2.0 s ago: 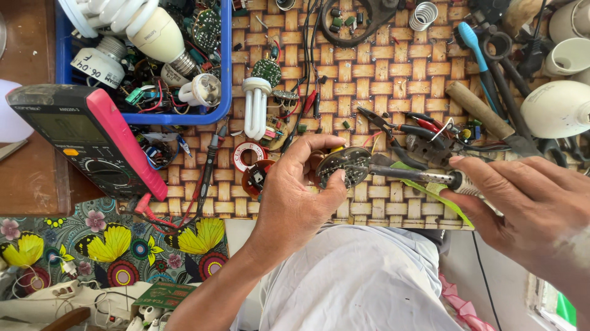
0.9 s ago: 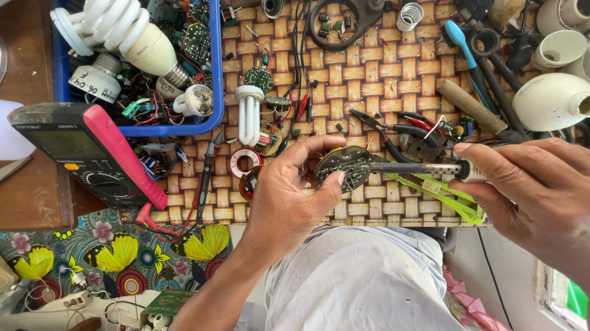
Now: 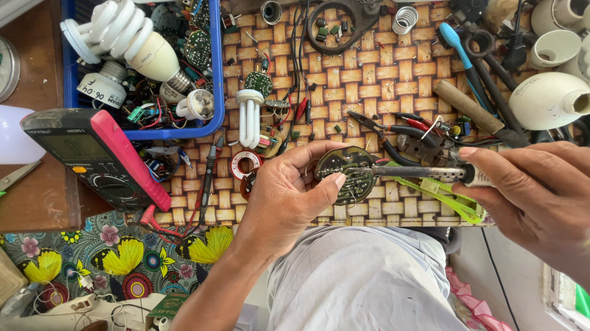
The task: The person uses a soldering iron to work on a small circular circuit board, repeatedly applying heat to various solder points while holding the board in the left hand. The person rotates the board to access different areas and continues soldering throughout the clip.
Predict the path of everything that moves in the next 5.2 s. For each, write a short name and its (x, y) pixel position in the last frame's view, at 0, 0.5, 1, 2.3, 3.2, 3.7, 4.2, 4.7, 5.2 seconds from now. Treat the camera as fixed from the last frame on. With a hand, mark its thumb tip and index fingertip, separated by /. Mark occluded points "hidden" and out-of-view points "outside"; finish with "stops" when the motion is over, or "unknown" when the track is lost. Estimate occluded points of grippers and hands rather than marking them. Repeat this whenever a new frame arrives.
round circuit board with red wire: (346, 174) (347, 177) (347, 178) (346, 179) (352, 176) (354, 167) (353, 172) (359, 171) (354, 167)
soldering iron: (467, 174) (469, 176) (467, 178) (465, 184) (483, 177) (398, 182) (420, 172) (428, 163) (409, 185)
left hand: (342, 178)/(345, 147) (342, 184)/(350, 151) (342, 185)/(350, 152) (341, 184)/(349, 152) (347, 189)/(347, 151) (355, 184)/(340, 144) (354, 196)/(337, 148) (351, 196)/(338, 150) (352, 192)/(329, 149)
right hand: (458, 188)/(468, 150) (461, 188)/(470, 153) (460, 191)/(468, 154) (454, 202)/(466, 164) (473, 194)/(476, 163) (366, 201)/(378, 194) (387, 181)/(390, 181) (391, 174)/(397, 170) (373, 194)/(378, 192)

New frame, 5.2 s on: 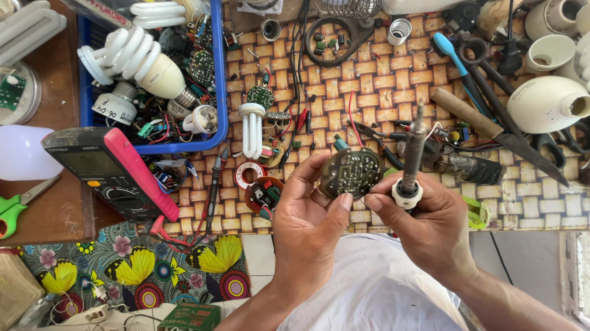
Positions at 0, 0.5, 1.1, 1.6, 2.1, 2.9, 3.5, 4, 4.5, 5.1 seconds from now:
round circuit board with red wire: (351, 173) (349, 177) (348, 180) (351, 179) (353, 184) (358, 188) (345, 176) (344, 180) (345, 182) (332, 176)
soldering iron: (407, 188) (403, 189) (399, 191) (402, 189) (398, 193) (398, 186) (393, 187) stops
left hand: (348, 197)/(326, 156) (349, 200)/(325, 158) (348, 202)/(325, 165) (353, 203)/(325, 166) (355, 205)/(329, 170) (356, 206)/(333, 179) (346, 202)/(316, 176) (349, 203)/(315, 176) (349, 200)/(317, 174) (338, 195)/(308, 166)
right hand: (371, 199)/(377, 197) (364, 201)/(376, 199) (363, 205)/(374, 204) (366, 200)/(378, 199) (362, 205)/(374, 208) (363, 202)/(374, 201) (358, 203)/(376, 201) (352, 205)/(373, 206) (355, 208)/(374, 206) (391, 202)/(371, 182)

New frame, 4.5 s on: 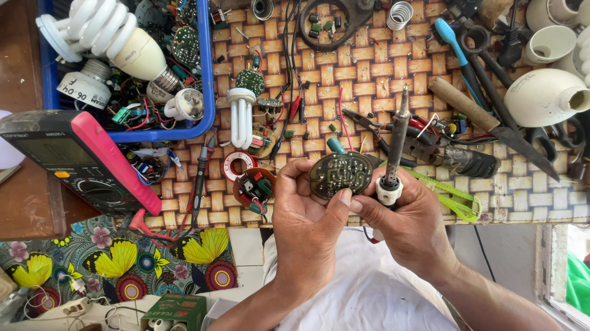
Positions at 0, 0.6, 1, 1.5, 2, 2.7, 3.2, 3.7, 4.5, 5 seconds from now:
round circuit board with red wire: (341, 175) (328, 169) (312, 161) (317, 161) (321, 162) (329, 165) (328, 165) (328, 164) (324, 160) (325, 154)
soldering iron: (389, 184) (392, 181) (429, 195) (427, 190) (429, 189) (437, 188) (437, 190) (430, 191) (423, 196) (423, 193)
left hand: (346, 195)/(312, 167) (334, 189)/(303, 158) (317, 181)/(286, 151) (321, 182)/(293, 150) (323, 182)/(297, 149) (329, 186)/(308, 149) (327, 185)/(308, 149) (327, 185)/(306, 147) (327, 181)/(305, 146) (327, 175)/(302, 143)
right hand: (351, 202)/(370, 200) (390, 197)/(368, 175) (426, 206)/(430, 171) (420, 196)/(427, 169) (423, 197)/(428, 169) (432, 197)/(435, 171) (430, 197)/(433, 174) (426, 199)/(426, 179) (426, 212)/(416, 182) (425, 209)/(417, 176)

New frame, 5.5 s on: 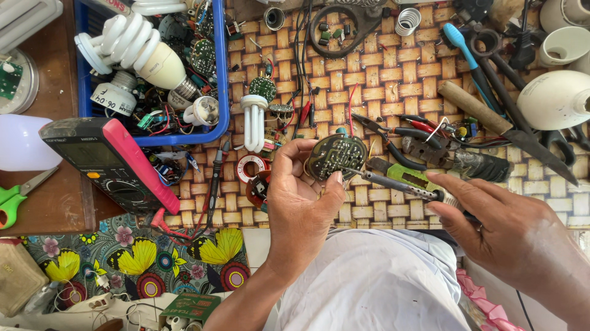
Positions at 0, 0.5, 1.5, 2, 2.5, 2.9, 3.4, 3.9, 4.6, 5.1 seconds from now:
round circuit board with red wire: (337, 157) (338, 158) (348, 163) (353, 165) (351, 167) (346, 162) stops
soldering iron: (437, 196) (440, 198) (389, 194) (393, 195) (388, 194) (406, 194) (441, 203) (437, 203) stops
left hand: (338, 178)/(315, 145) (338, 180)/(315, 147) (354, 182)/(330, 153) (355, 185)/(328, 153) (353, 185)/(328, 153) (346, 180)/(324, 147) (342, 179)/(325, 148) stops
right hand: (436, 212)/(434, 176) (438, 213)/(435, 177) (358, 204)/(372, 197) (365, 197)/(370, 194) (361, 199)/(363, 193) (407, 208)/(392, 188) (439, 211)/(447, 185) (433, 212)/(441, 187) (433, 211)/(437, 187) (431, 210)/(435, 186)

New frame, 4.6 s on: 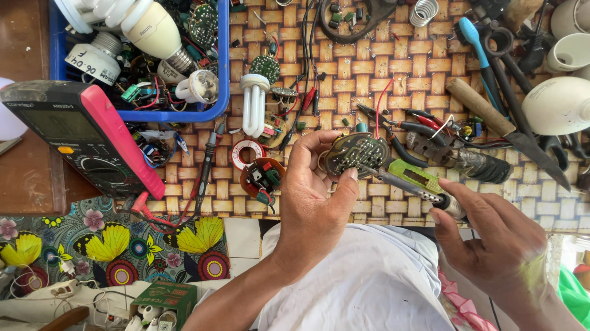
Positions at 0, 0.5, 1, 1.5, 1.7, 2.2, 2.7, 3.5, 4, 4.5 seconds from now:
round circuit board with red wire: (356, 154) (355, 154) (353, 155) (352, 154) (353, 153) (354, 152) (357, 154) (363, 154) (367, 158) (368, 158)
soldering iron: (442, 201) (439, 200) (440, 200) (440, 199) (442, 199) (441, 198) (445, 200) (449, 204) (397, 194) (410, 192)
left hand: (351, 173)/(338, 137) (349, 171)/(337, 137) (347, 172)/(334, 139) (347, 173)/(335, 136) (348, 174)/(337, 135) (349, 173)/(340, 133) (352, 177)/(343, 134) (361, 177)/(347, 137) (370, 179)/(351, 137) (371, 177)/(345, 136)
right hand: (439, 209)/(445, 184) (437, 208)/(442, 183) (434, 208)/(444, 182) (432, 208)/(444, 184) (434, 208)/(445, 184) (435, 207)/(443, 182) (439, 210)/(446, 184) (429, 230)/(439, 193) (367, 198)/(379, 196) (379, 194)/(383, 187)

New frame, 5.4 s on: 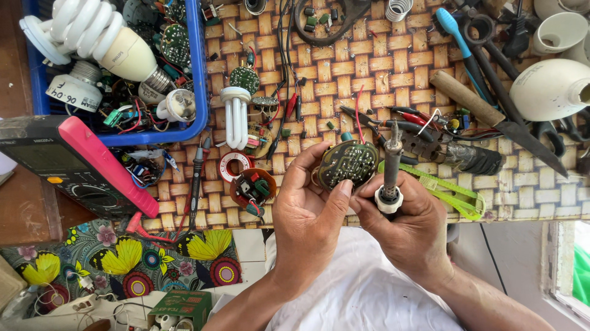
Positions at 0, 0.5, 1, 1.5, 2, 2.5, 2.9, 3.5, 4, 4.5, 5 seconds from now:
round circuit board with red wire: (348, 165) (349, 167) (349, 167) (350, 166) (352, 170) (350, 169) (328, 167) (326, 168) (329, 170) (329, 170) (337, 172)
soldering iron: (389, 194) (387, 193) (391, 190) (397, 186) (395, 185) (392, 186) (427, 201) (422, 203) (422, 203) (426, 204) (430, 207)
left hand: (344, 183)/(326, 146) (342, 184)/(330, 147) (345, 183)/(328, 150) (347, 183)/(328, 150) (351, 185)/(331, 153) (348, 183)/(331, 151) (328, 183)/(313, 146) (326, 184)/(312, 147) (327, 187)/(316, 149) (326, 189)/(318, 152) (331, 190)/(328, 152)
right hand: (353, 199)/(364, 197) (354, 201)/(364, 198) (356, 194)/(368, 195) (358, 188)/(371, 194) (359, 188)/(374, 197) (359, 192)/(372, 197) (418, 212)/(425, 180) (414, 209)/(424, 180) (412, 206)/(423, 180) (415, 204)/(430, 182) (416, 213)/(431, 191)

